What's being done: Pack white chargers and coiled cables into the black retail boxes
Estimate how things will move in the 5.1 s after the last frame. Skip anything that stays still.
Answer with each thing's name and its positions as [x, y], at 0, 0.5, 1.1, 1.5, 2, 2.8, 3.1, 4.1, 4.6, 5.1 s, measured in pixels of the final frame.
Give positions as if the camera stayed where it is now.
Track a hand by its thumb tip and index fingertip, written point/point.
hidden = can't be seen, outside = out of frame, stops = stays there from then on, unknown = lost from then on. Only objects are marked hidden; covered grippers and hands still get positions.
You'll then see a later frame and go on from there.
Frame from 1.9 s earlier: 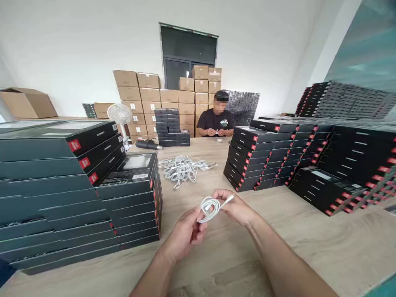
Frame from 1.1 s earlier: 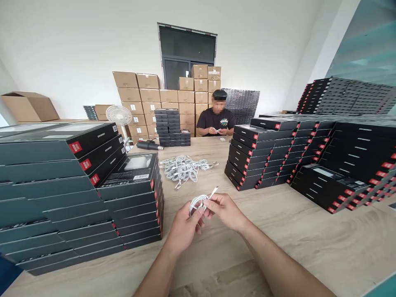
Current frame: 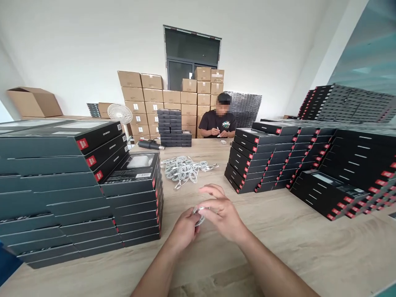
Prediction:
coiled white cable: [199, 216] [222, 202] [223, 237] [223, 272] [240, 199] [244, 195] [244, 195] [244, 195] [235, 195] [218, 201]
black retail box with window: [324, 181] [324, 181] [321, 175] [220, 234] [201, 253] [203, 216] [201, 220] [117, 279] stops
clear plastic tray with white charger: hidden hidden hidden [214, 225] [205, 240] hidden hidden [217, 214] [202, 206] [189, 202]
left hand: [206, 212]/[201, 216] [211, 209]/[206, 208] [211, 210]/[211, 220] [214, 212]/[211, 208] [200, 231]/[206, 212] [221, 227]/[214, 197] [216, 233]/[210, 200] unknown
right hand: [201, 208]/[196, 211] [230, 175]/[220, 181] [342, 197]/[346, 197] [218, 278]/[226, 260] [211, 200]/[214, 207] [225, 214]/[219, 203] [223, 212]/[217, 202] [228, 194]/[231, 198] [237, 195]/[237, 196] [222, 203]/[224, 202]

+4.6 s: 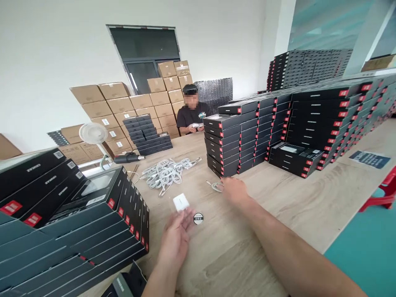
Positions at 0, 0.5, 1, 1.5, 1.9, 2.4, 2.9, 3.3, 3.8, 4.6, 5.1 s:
coiled white cable: [217, 186] [202, 197] [186, 210] [186, 216] [184, 218] [184, 219] [182, 213] [181, 213] [186, 218] [183, 227] [197, 205]
clear plastic tray with white charger: [184, 209] [170, 209] [175, 205] [174, 207] [174, 209] [176, 207] [173, 206] [171, 205] [175, 211] [175, 217] [184, 218]
left hand: [186, 211]/[186, 209] [176, 208]/[172, 205] [178, 207]/[176, 203] [180, 212]/[176, 204] [180, 214]/[175, 207] [181, 217]/[178, 204] [181, 214]/[176, 204] [179, 213]/[176, 203] [177, 212]/[175, 203] [180, 215]/[178, 211] [187, 219]/[180, 208]
right hand: [219, 186]/[220, 187] [205, 198]/[208, 197] [189, 197]/[188, 198] [189, 200]/[190, 198] [187, 208]/[190, 204] [188, 212]/[192, 205] [189, 199]/[192, 201] [190, 194]/[194, 198] [190, 201]/[189, 194] [187, 201]/[188, 209] [203, 181]/[204, 189]

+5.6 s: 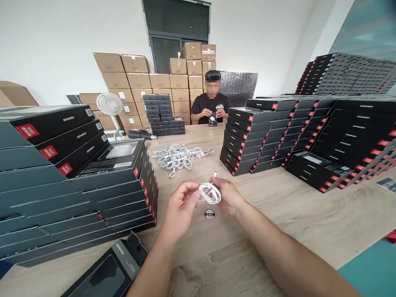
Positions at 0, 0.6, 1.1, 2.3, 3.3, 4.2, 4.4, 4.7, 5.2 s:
coiled white cable: [210, 193] [212, 199] [210, 200] [210, 184] [209, 188] [211, 195] [203, 189] [197, 193] [198, 198]
clear plastic tray with white charger: [198, 199] [204, 197] [204, 197] hidden hidden [198, 195] [194, 184] [186, 183] [190, 184]
left hand: [201, 190]/[200, 189] [204, 202]/[199, 202] [204, 203]/[200, 204] [208, 194]/[203, 197] [207, 201]/[206, 204] [193, 202]/[190, 205] [191, 191]/[192, 188] [193, 189]/[189, 187] [196, 193]/[192, 191]
right hand: [209, 176]/[210, 181] [205, 181]/[207, 186] [206, 181]/[207, 185] [215, 170]/[214, 176] [214, 170]/[214, 175] [210, 189]/[208, 186] [207, 182]/[207, 180] [201, 187]/[198, 185] [202, 191]/[200, 183]

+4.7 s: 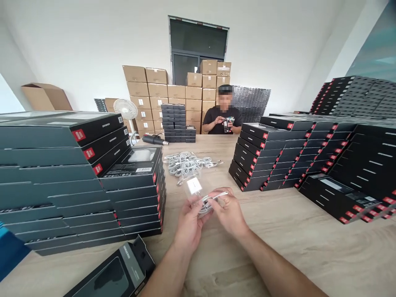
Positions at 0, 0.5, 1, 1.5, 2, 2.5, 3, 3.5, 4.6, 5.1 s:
coiled white cable: [207, 205] [208, 210] [204, 217] [205, 213] [208, 215] [212, 220] [209, 220] [205, 223] [201, 220] [202, 219]
clear plastic tray with white charger: [197, 193] [202, 194] [197, 202] [196, 199] [202, 200] [204, 204] [203, 204] [201, 207] [196, 204] [198, 204]
left hand: [204, 200]/[200, 197] [208, 205]/[203, 202] [202, 206]/[200, 196] [203, 200]/[195, 188] [211, 204]/[201, 187] [217, 207]/[206, 189] [209, 209]/[202, 190] [207, 213]/[202, 191] [201, 209]/[195, 191] [199, 210]/[200, 190]
right hand: [212, 198]/[209, 196] [213, 204]/[211, 194] [211, 208]/[209, 199] [216, 195]/[218, 193] [216, 194]/[217, 194] [209, 195]/[214, 198] [213, 193]/[208, 189] [212, 197]/[205, 195] [209, 205]/[200, 191] [213, 213]/[206, 194]

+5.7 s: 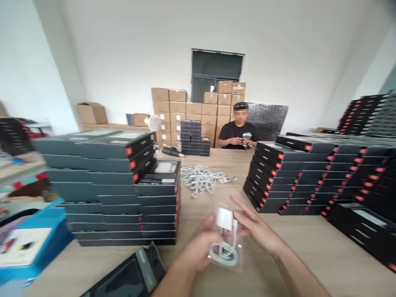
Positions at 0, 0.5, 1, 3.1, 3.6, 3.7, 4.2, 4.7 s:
coiled white cable: [224, 253] [227, 235] [214, 214] [234, 220] [232, 233] [232, 231] [233, 230] [234, 234]
black retail box with window: [127, 276] [126, 293] [203, 273] [221, 223] [228, 224] [229, 225] [228, 229] [227, 231]
clear plastic tray with white charger: [225, 233] [228, 221] [218, 204] [244, 206] [227, 227] [227, 226] [228, 228] [227, 231]
left hand: [224, 242]/[228, 218] outside/[150, 257] outside/[204, 229] [238, 240]/[222, 194] [217, 217]/[213, 194] [215, 216]/[217, 201] [216, 212]/[219, 204] [216, 214]/[224, 217]
right hand: [236, 211]/[229, 200] [240, 208]/[238, 205] [242, 202]/[238, 192] [252, 213]/[245, 199] [247, 202]/[244, 198] [247, 203]/[248, 200] [241, 211]/[243, 206] [244, 221]/[240, 219]

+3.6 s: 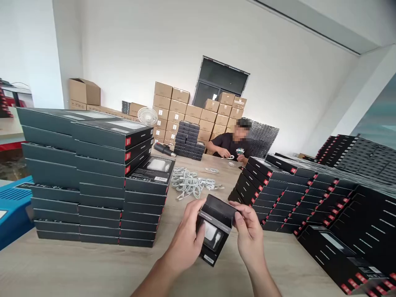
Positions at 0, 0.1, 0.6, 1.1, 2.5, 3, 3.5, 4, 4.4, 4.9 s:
black retail box with window: [213, 232] [214, 233] [213, 236] [212, 238] [155, 157] stops
clear plastic tray with white charger: [211, 234] [211, 234] [212, 235] [210, 239] [157, 153] stops
coiled white cable: hidden hidden hidden hidden hidden hidden [203, 188] [202, 204] [217, 229] [224, 231]
left hand: [204, 223]/[204, 199] [202, 222]/[207, 206] [204, 218]/[208, 210] [204, 220]/[212, 223] [198, 229]/[201, 222] [200, 233]/[204, 234] [204, 231]/[203, 232] [202, 212]/[204, 211] [214, 230]/[215, 228] [217, 238]/[221, 235]
right hand: [236, 212]/[233, 207] [235, 212]/[236, 210] [229, 220]/[231, 215] [231, 230]/[226, 228] [160, 199]/[178, 155] [259, 205]/[256, 204] [191, 196]/[197, 187] [202, 222]/[199, 223] [221, 210]/[210, 215] [227, 208]/[215, 211]

